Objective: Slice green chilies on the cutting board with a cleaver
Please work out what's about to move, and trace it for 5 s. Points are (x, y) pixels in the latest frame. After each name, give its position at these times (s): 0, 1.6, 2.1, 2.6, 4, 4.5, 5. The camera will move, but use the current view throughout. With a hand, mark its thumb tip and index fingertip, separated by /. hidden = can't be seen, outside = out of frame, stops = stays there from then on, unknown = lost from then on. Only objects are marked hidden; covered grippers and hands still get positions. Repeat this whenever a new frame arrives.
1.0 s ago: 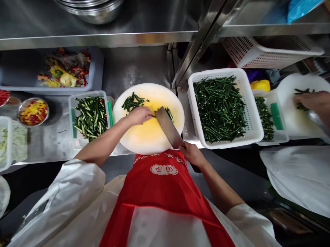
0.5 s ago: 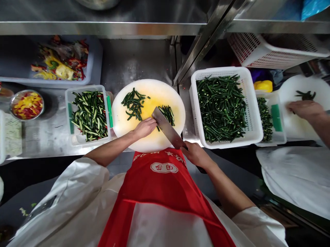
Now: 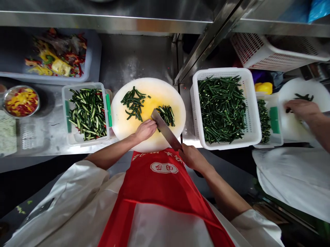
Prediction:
steel cleaver with dark handle: (167, 131) hidden (170, 124) (169, 128) (168, 127) (169, 130) (164, 129)
green chili: hidden hidden hidden hidden (142, 113) (155, 127) (154, 123)
left hand: (156, 128)/(156, 130) (157, 128)/(154, 130) (143, 115)/(146, 115) (139, 121)/(141, 119) (144, 121)/(148, 119) (154, 128)/(157, 127) (156, 127)/(156, 128)

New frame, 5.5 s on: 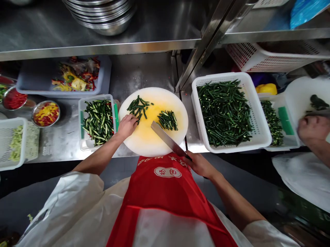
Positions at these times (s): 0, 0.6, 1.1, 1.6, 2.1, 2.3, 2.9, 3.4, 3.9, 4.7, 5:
steel cleaver with dark handle: (168, 139) (170, 131) (168, 131) (168, 140) (170, 135) (171, 137) (167, 140) (170, 136) (168, 131) (165, 136) (167, 137)
green chili: (137, 121) (157, 128) (157, 126) hidden hidden hidden hidden hidden hidden hidden hidden
green chili: hidden hidden hidden (145, 117) (157, 130) (157, 130) hidden hidden hidden hidden hidden
green chili: hidden hidden hidden hidden hidden hidden (141, 118) (156, 129) hidden hidden hidden
green chili: hidden hidden hidden hidden hidden hidden hidden hidden (137, 118) (156, 134) (154, 132)
left hand: (136, 122)/(138, 120) (157, 131)/(158, 129) (158, 129)/(158, 130) (144, 117)/(147, 117) (156, 132)/(158, 133) (156, 132)/(158, 133) (140, 120)/(140, 120) (157, 133)/(158, 133) (139, 125)/(141, 124) (155, 136)/(156, 135) (154, 135)/(156, 135)
right hand: (184, 158)/(185, 161) (181, 152)/(181, 152) (181, 149)/(183, 150) (184, 157)/(188, 161) (184, 154)/(187, 158) (185, 153)/(187, 157) (185, 157)/(189, 160) (185, 154)/(189, 158) (181, 151)/(182, 154) (180, 154)/(182, 157) (180, 154)/(182, 157)

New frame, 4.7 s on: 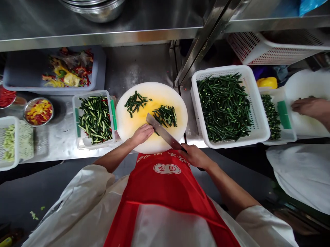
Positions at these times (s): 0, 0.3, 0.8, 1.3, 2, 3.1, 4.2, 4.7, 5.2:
steel cleaver with dark handle: (164, 133) (166, 134) (163, 137) (167, 128) (164, 123) (170, 131) (168, 133) (168, 131) (161, 127)
green chili: hidden hidden (134, 102) (155, 128) hidden hidden hidden hidden hidden
green chili: hidden hidden hidden hidden hidden hidden (143, 100) (156, 127) hidden
left hand: (154, 133)/(155, 132) (153, 132)/(155, 132) (135, 105)/(137, 103) (153, 127)/(156, 126) (152, 122)/(154, 123) (157, 129)/(159, 128) (142, 102)/(143, 100) (157, 129)/(157, 129) (155, 128)/(155, 129)
right hand: (180, 150)/(182, 154) (180, 151)/(182, 154) (181, 153)/(184, 157) (180, 147)/(183, 151) (176, 143)/(177, 145) (183, 151)/(187, 155) (180, 151)/(183, 155) (181, 151)/(184, 155) (174, 146)/(174, 147)

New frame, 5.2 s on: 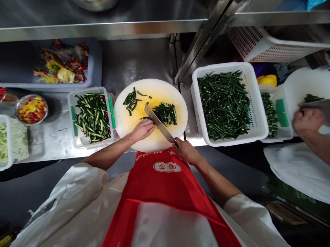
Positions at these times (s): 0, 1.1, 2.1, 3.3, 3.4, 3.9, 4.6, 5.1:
steel cleaver with dark handle: (160, 125) (167, 133) (163, 133) (168, 133) (168, 132) (166, 129) (171, 132) (160, 132)
left hand: (154, 127)/(154, 128) (150, 125)/(151, 126) (136, 105)/(136, 103) (154, 132)/(153, 129) (154, 132)/(153, 129) (150, 127)/(149, 127) (147, 125)/(147, 124) (150, 132)/(149, 133)
right hand: (173, 144)/(174, 145) (183, 152)/(184, 155) (178, 150)/(179, 153) (183, 151)/(187, 156) (181, 149)/(185, 154) (182, 146)/(184, 149) (183, 155)/(185, 159) (173, 152)/(172, 152)

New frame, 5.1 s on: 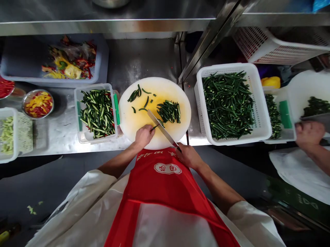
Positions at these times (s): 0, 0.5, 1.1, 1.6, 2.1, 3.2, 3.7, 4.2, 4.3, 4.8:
steel cleaver with dark handle: (163, 130) (166, 137) (169, 130) (167, 123) (171, 127) (163, 123) (162, 128) (166, 124) (168, 122) (166, 127)
green chili: hidden (144, 112) (156, 125) hidden hidden hidden hidden hidden hidden hidden
green chili: (146, 102) (146, 102) (146, 102) (146, 100) (153, 117) hidden hidden hidden hidden hidden
green chili: hidden hidden hidden hidden hidden (132, 97) (133, 95) (133, 92) (136, 96) (153, 122)
left hand: (153, 129)/(152, 130) (141, 111)/(144, 113) (155, 125)/(157, 126) (149, 112)/(150, 112) (149, 117)/(151, 116) (138, 101)/(137, 98) unknown
right hand: (176, 149)/(175, 150) (181, 156)/(182, 160) (184, 151)/(187, 156) (178, 144)/(178, 146) (182, 146)/(185, 151) (179, 145)/(179, 145) (178, 149)/(177, 147) (178, 144)/(179, 144) (178, 143)/(179, 144) (178, 145)/(179, 148)

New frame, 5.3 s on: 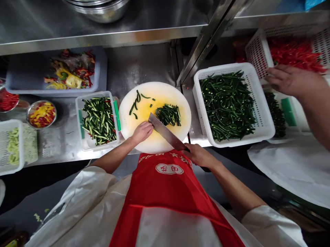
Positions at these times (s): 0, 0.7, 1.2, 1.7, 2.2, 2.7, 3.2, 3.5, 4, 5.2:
steel cleaver with dark handle: (167, 133) (165, 133) (167, 132) (165, 127) (169, 128) (166, 131) (160, 122) (162, 137) (159, 128) (158, 134)
green chili: (135, 115) (141, 120) (154, 127) hidden hidden hidden hidden hidden hidden hidden
green chili: hidden hidden hidden (135, 103) (151, 121) (154, 126) hidden hidden hidden hidden
green chili: hidden hidden hidden hidden (133, 109) (133, 109) (133, 109) (135, 113) (149, 127) hidden
left hand: (153, 129)/(154, 129) (139, 120)/(142, 120) (153, 128)/(153, 129) (139, 111)/(142, 111) (150, 122)/(151, 121) (153, 128)/(154, 128) (148, 123)/(150, 123) (134, 114)/(137, 114) (148, 128)/(150, 128) (136, 97)/(141, 95)
right hand: (182, 150)/(184, 154) (179, 150)/(182, 154) (183, 150)/(185, 153) (178, 146)/(180, 150) (181, 147)/(184, 152) (181, 149)/(183, 153) (173, 142)/(174, 145) (179, 152)/(182, 157) (173, 145)/(176, 149) (174, 150)/(176, 153)

